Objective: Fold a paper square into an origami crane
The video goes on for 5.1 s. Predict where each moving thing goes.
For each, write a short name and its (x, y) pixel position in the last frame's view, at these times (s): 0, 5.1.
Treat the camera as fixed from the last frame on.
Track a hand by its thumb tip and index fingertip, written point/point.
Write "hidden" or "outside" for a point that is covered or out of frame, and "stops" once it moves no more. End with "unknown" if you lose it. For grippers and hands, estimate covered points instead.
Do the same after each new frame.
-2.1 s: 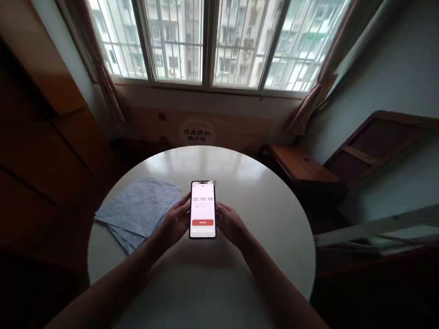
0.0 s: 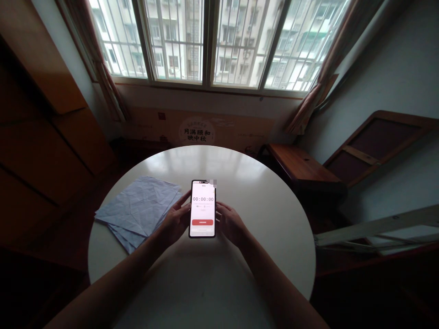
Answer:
left hand: (193, 205)/(193, 189) outside
right hand: (214, 206)/(209, 204) (185, 239)/(181, 236)

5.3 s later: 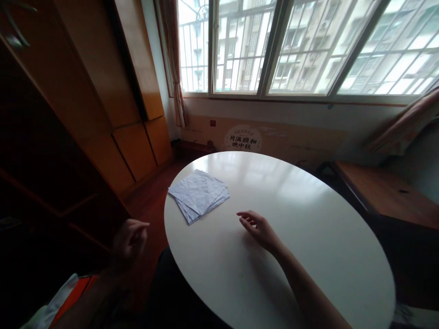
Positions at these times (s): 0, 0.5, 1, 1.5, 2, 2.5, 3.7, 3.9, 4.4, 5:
creased pale blue paper square: (200, 191) (200, 191) (200, 191) (200, 191) (200, 191) (200, 191) (199, 178) (200, 178) (255, 181) (255, 206)
stack of pale blue paper sheets: (197, 196) (197, 196) (197, 196) (197, 196) (197, 196) (199, 188) (209, 179) (220, 175) stops
left hand: (144, 231)/(146, 228) (254, 209)/(257, 201) (255, 219)/(252, 202) (256, 219)/(252, 202) (252, 216)/(253, 202) (219, 202)/(220, 186) (215, 187)/(212, 186) (215, 184)/(213, 186) (233, 180)/(232, 183) (214, 193)/(213, 185)
right hand: (240, 219)/(236, 217) (263, 212)/(264, 201) (259, 209)/(264, 200) (260, 210)/(265, 199) (260, 210)/(265, 200) (261, 211)/(265, 201) (262, 213)/(265, 203) (262, 213)/(265, 203) (274, 200)/(283, 192) (275, 210)/(278, 203)

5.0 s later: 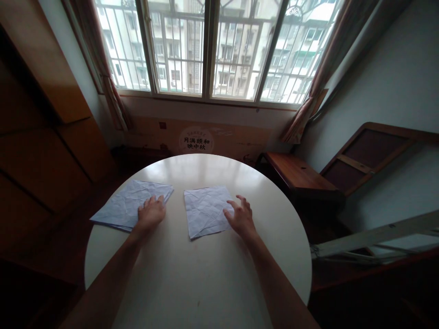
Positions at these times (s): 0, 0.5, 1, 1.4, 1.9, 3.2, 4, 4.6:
creased pale blue paper square: (207, 211) (208, 211) (214, 225) (210, 223) (210, 223) (210, 223) (209, 221) (190, 194)
left hand: (162, 207)/(162, 198) (179, 202)/(182, 193) (204, 232)/(209, 215) (197, 222)/(200, 208) (198, 218)/(208, 210) (186, 207)/(186, 204) (194, 210)/(192, 198) (173, 190)/(171, 190)
right hand: (226, 210)/(228, 202) (210, 220)/(215, 206) (205, 217)/(208, 205) (213, 214)/(219, 201) (215, 213)/(222, 201) (219, 213)/(217, 208) (216, 216)/(214, 211) (226, 205)/(227, 196)

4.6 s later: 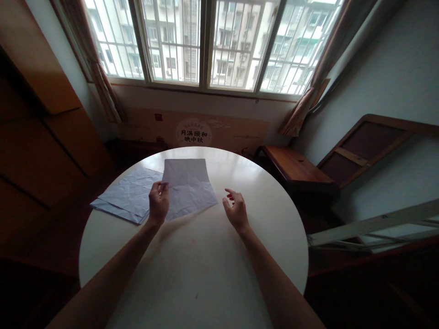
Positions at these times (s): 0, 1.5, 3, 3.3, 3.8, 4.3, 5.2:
creased pale blue paper square: (187, 188) (211, 204) (212, 208) (212, 207) (212, 207) (213, 207) (204, 196)
left hand: (169, 184)/(168, 184) (179, 202)/(180, 199) (205, 223)/(212, 225) (196, 211)/(199, 208) (187, 204)/(185, 205) (200, 225)/(203, 216) (183, 209)/(191, 208)
right hand: (225, 198)/(225, 190) (213, 213)/(211, 203) (220, 201)/(217, 201) (225, 199)/(222, 200) (224, 201)/(220, 201) (222, 201)/(218, 201) (217, 205)/(216, 210)

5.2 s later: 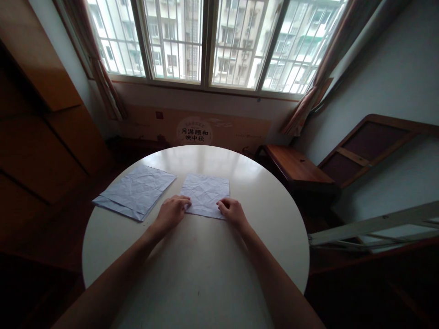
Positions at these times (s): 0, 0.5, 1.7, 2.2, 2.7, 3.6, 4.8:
left hand: (184, 207)/(192, 206) (184, 206)/(189, 205) (197, 214)/(198, 214) (197, 215)/(199, 210) (196, 214)/(198, 215) (197, 214)/(198, 216) (193, 204)/(194, 206)

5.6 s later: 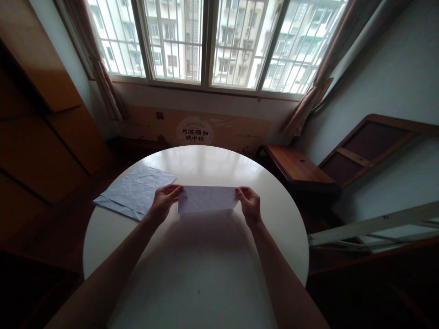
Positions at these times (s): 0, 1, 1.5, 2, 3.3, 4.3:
creased pale blue paper square: (207, 198) (213, 198) (209, 198) (204, 198) (213, 208) (209, 207)
left hand: (183, 188)/(182, 188) (193, 197)/(182, 181) (191, 197)/(189, 183) (187, 191)/(187, 189) (203, 218)/(208, 215) (197, 214)/(199, 204)
right hand: (237, 188)/(237, 191) (243, 187)/(242, 189) (238, 188)/(237, 191) (228, 193)/(233, 182) (232, 198)/(233, 192) (209, 213)/(206, 210)

